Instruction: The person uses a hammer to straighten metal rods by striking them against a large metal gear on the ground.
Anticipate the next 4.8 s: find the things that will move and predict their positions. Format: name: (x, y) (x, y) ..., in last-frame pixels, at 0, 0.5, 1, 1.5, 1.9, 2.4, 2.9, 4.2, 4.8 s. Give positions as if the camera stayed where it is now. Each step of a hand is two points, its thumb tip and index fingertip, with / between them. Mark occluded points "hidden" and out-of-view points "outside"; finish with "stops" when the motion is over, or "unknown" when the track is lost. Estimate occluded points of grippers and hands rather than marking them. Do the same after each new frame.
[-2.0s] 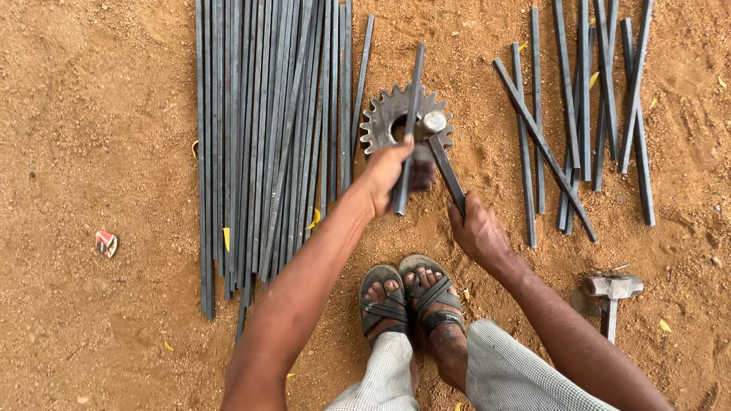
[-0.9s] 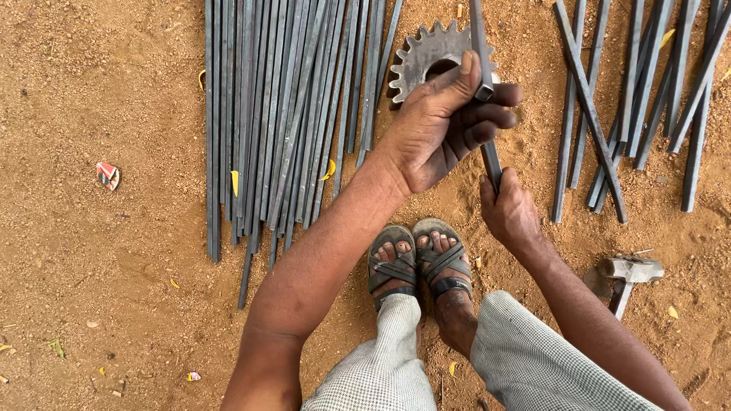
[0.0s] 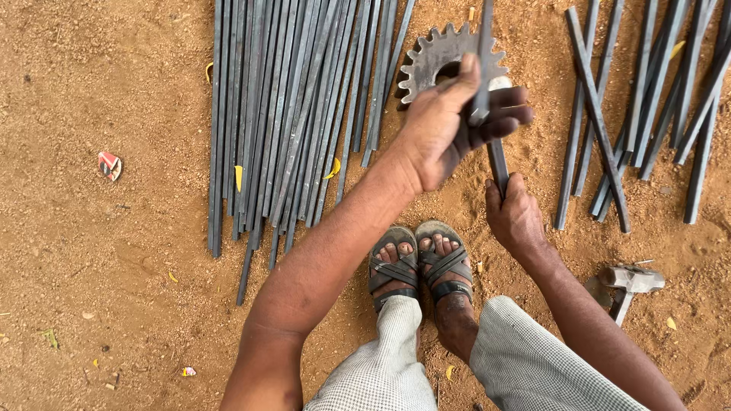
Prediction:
small hammer with dark handle: (496, 151) (517, 100) (483, 93) (490, 137) (495, 161) (497, 161) (498, 136) (492, 124) (501, 157)
short square metal rod: (484, 57) (448, 76) (443, 84) (474, 73) (492, 61) (492, 66) (449, 77) (437, 110) (496, 65)
left hand: (468, 62)/(499, 82) (400, 175)/(392, 149) (394, 194)/(386, 163) (457, 105)/(480, 119) (475, 55)/(501, 90) (474, 52)/(503, 81) (419, 154)/(424, 162) (403, 209)/(401, 197) (484, 59)/(522, 84)
right hand: (493, 185)/(502, 194) (511, 174)/(515, 190) (485, 158)/(493, 166) (492, 188)/(497, 198) (491, 188)/(501, 197) (485, 199)/(500, 202) (494, 198)/(501, 203) (496, 183)/(502, 190) (497, 189)/(505, 197)

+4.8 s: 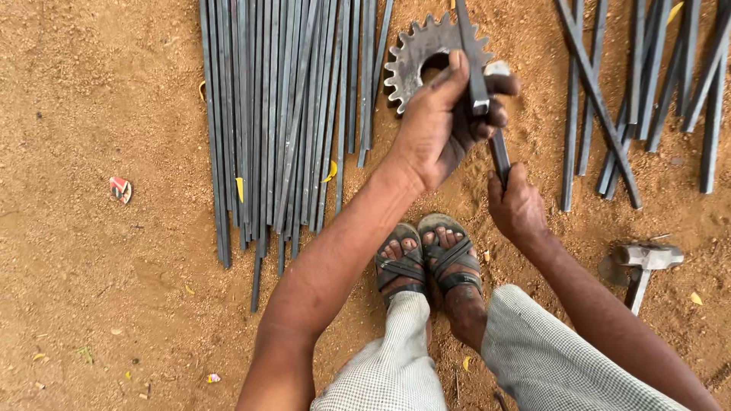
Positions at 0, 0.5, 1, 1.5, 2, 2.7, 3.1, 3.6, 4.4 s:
small hammer with dark handle: (498, 143) (500, 146) (501, 138) (505, 142) (505, 141) (542, 70) (492, 82) (497, 116) (501, 118)
short square metal rod: (471, 55) (469, 64) (470, 71) (477, 73) (472, 73) (445, 80) (444, 72) (451, 71) (455, 77)
left hand: (457, 51)/(500, 71) (444, 54)/(492, 74) (446, 64)/(478, 77) (453, 58)/(493, 76) (449, 56)/(485, 64) (424, 159)/(429, 169) (421, 155)/(427, 176) (452, 90)/(458, 119) (448, 78)/(464, 86)
right hand: (497, 176)/(506, 183) (499, 177)/(509, 182) (499, 175)/(509, 180) (501, 174)/(511, 180) (500, 174)/(509, 181) (518, 160)/(526, 172) (494, 153)/(503, 163) (499, 174)/(506, 184) (502, 175)/(511, 181)

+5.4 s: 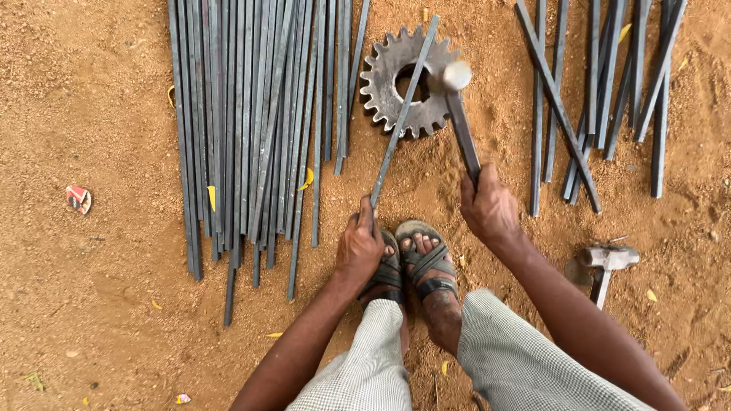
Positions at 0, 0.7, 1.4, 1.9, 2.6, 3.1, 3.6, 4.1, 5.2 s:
small hammer with dark handle: (459, 116) (468, 134) (459, 147) (461, 120) (468, 95) (481, 121) (480, 127) (473, 120) (566, 189)
short square metal rod: (403, 114) (440, 75) (444, 80) (410, 104) (403, 101) (421, 100) (444, 76) (411, 81) outside
square metal rod: (559, 107) (559, 107) (559, 107) (559, 107) (559, 107) (559, 107) (559, 107) (559, 107) (561, 91)
left hand: (374, 222)/(361, 194) (422, 70)/(461, 88) (419, 67)/(460, 91) (398, 143)/(412, 144) (369, 215)/(359, 182) (413, 145)/(432, 144) (426, 64)/(461, 88) (409, 101)/(422, 98) (397, 192)/(392, 172)
right hand: (471, 177)/(478, 181) (475, 180)/(482, 188) (477, 179)/(484, 186) (472, 178)/(480, 187) (456, 158)/(466, 168) (473, 180)/(482, 191) (476, 179)/(486, 189) (477, 182)/(485, 190) (569, 167)/(590, 175)

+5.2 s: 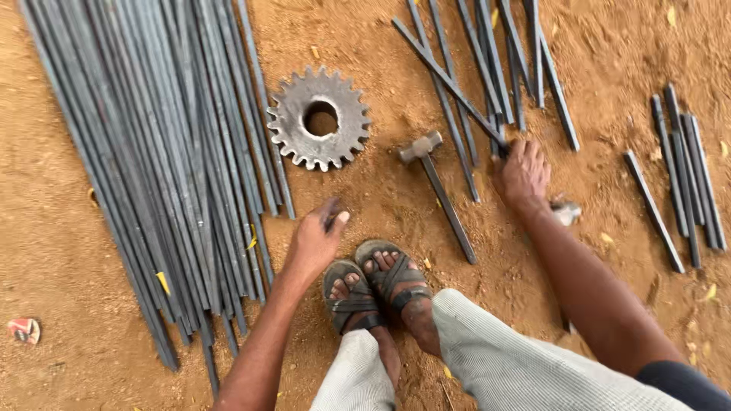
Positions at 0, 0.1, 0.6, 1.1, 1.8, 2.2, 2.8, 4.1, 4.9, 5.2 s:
small hammer with dark handle: (437, 185) (437, 185) (437, 185) (425, 184) (406, 195) (401, 196) (402, 189) (325, 147) (368, 150) (372, 161)
square metal rod: (452, 88) (450, 85) (328, 89) (312, 119) (290, 116) (291, 121) (290, 134) (305, 131) (286, 126) (288, 132)
left hand: (342, 221)/(334, 203) (348, 216)/(344, 198) (350, 140)/(363, 153) (336, 182)/(356, 183) (309, 102)/(358, 120) (303, 109)/(349, 110) (328, 166)/(335, 167) (322, 211)/(307, 197) (305, 109)/(349, 118) (295, 108)/(343, 117)
right hand: (493, 147)/(514, 148) (496, 149)/(508, 151) (375, 163)/(378, 165) (434, 210)/(447, 198) (438, 202)/(430, 217) (439, 200)/(432, 212) (432, 214)/(435, 218) (395, 173)/(404, 171) (413, 180)/(423, 185) (411, 181)/(424, 182)

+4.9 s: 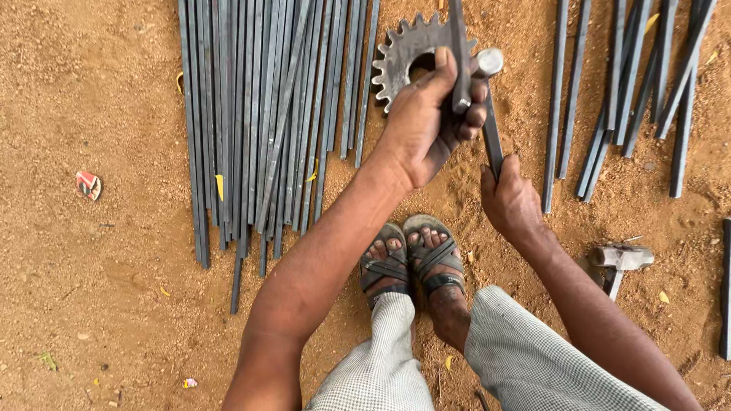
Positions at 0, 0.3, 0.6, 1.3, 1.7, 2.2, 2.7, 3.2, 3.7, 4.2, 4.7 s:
small hammer with dark handle: (489, 118) (492, 129) (492, 127) (615, 85) (552, 55) (480, 105) (485, 135) (486, 132) (480, 110) (475, 110) (485, 123)
square metal rod: (459, 55) (460, 60) (459, 65) (423, 73) (424, 80) (424, 80) (457, 59) (462, 60) (426, 69) (407, 113) (459, 63)
left hand: (444, 51)/(480, 77) (437, 46)/(474, 74) (445, 40)/(475, 64) (388, 161)/(375, 138) (384, 185)/(372, 164) (386, 194)/(375, 174) (446, 70)/(474, 84) (441, 44)/(480, 68) (404, 152)/(406, 143) (383, 198)/(383, 209) (452, 72)/(474, 74)
right hand: (491, 169)/(498, 177) (489, 169)/(501, 175) (489, 170)/(502, 175) (508, 152)/(509, 163) (525, 136)/(532, 140) (484, 169)/(494, 177) stops

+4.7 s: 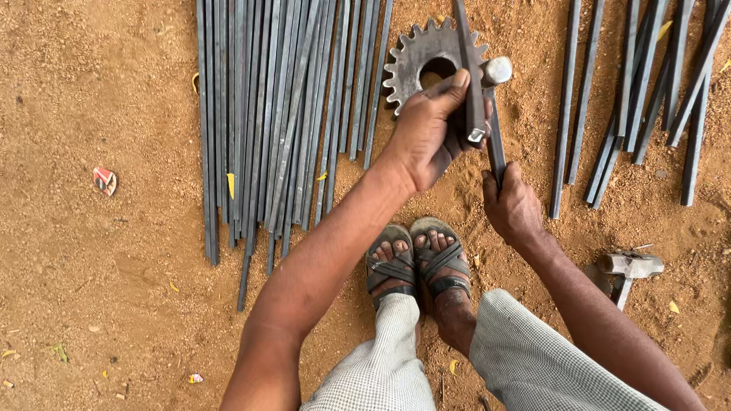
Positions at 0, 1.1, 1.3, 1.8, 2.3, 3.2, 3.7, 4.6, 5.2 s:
small hammer with dark handle: (493, 128) (487, 111) (510, 90) (476, 96) (485, 113) (485, 114) (484, 115) (490, 113) (492, 114)
square metal rod: (469, 69) (428, 89) (425, 109) (422, 119) (421, 87) (288, 84) (407, 33) (444, 34) (446, 50)
left hand: (462, 77)/(484, 79) (401, 172)/(402, 170) (394, 209)/(398, 208) (393, 211)/(399, 209) (416, 153)/(426, 134) (317, 14)/(341, 10) (399, 124)/(385, 121) (428, 46)/(452, 56) (426, 44)/(457, 57)

